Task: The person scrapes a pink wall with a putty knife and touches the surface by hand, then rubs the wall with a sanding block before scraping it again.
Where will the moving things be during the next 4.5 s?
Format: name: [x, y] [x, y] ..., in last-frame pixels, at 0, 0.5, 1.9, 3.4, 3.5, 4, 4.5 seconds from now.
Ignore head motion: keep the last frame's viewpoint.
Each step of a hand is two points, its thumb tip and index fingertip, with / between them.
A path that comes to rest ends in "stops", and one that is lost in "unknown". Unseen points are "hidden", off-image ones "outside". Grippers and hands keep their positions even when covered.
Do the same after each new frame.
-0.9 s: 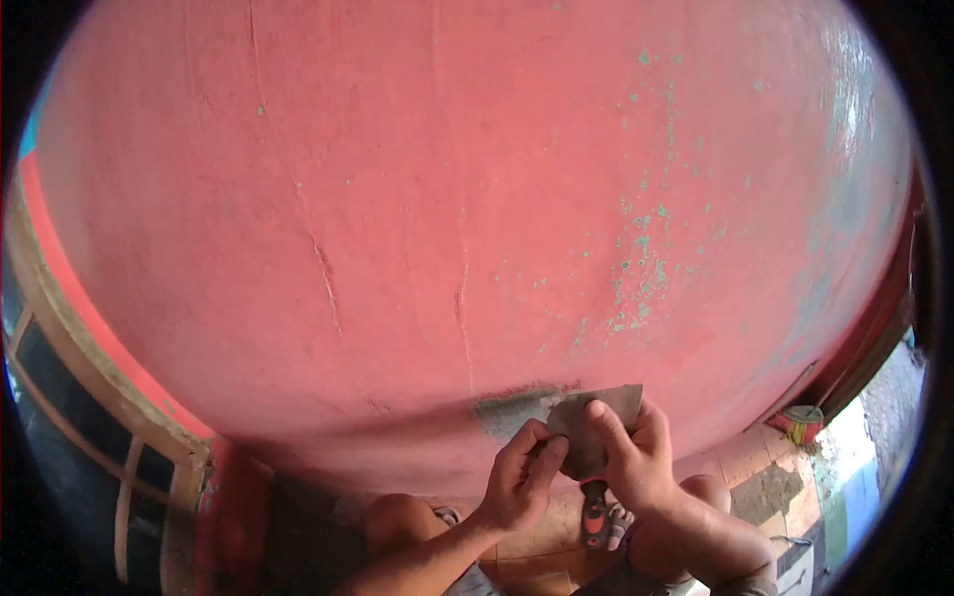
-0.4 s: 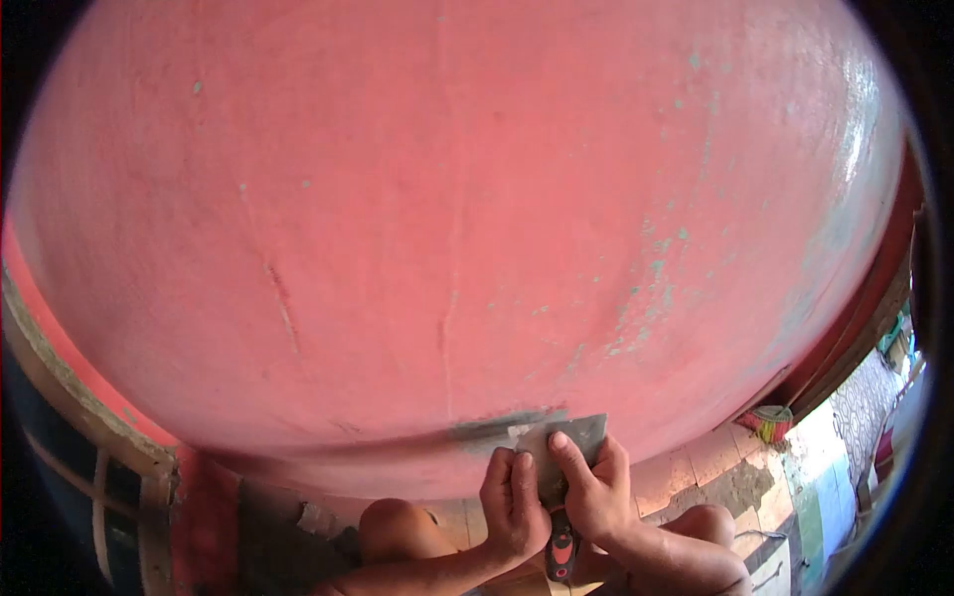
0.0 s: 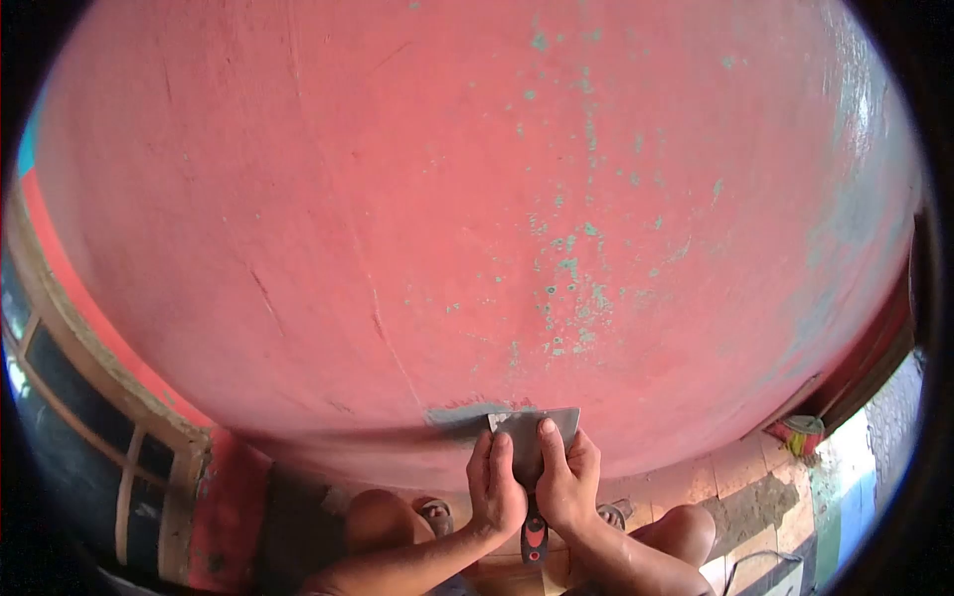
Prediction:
putty knife with red and black handle: [532, 459] [530, 458] [547, 437] hidden [553, 473] [570, 467] [546, 458]
left hand: [498, 432]/[517, 443] [503, 430]/[521, 440] [529, 450]/[527, 435] unknown

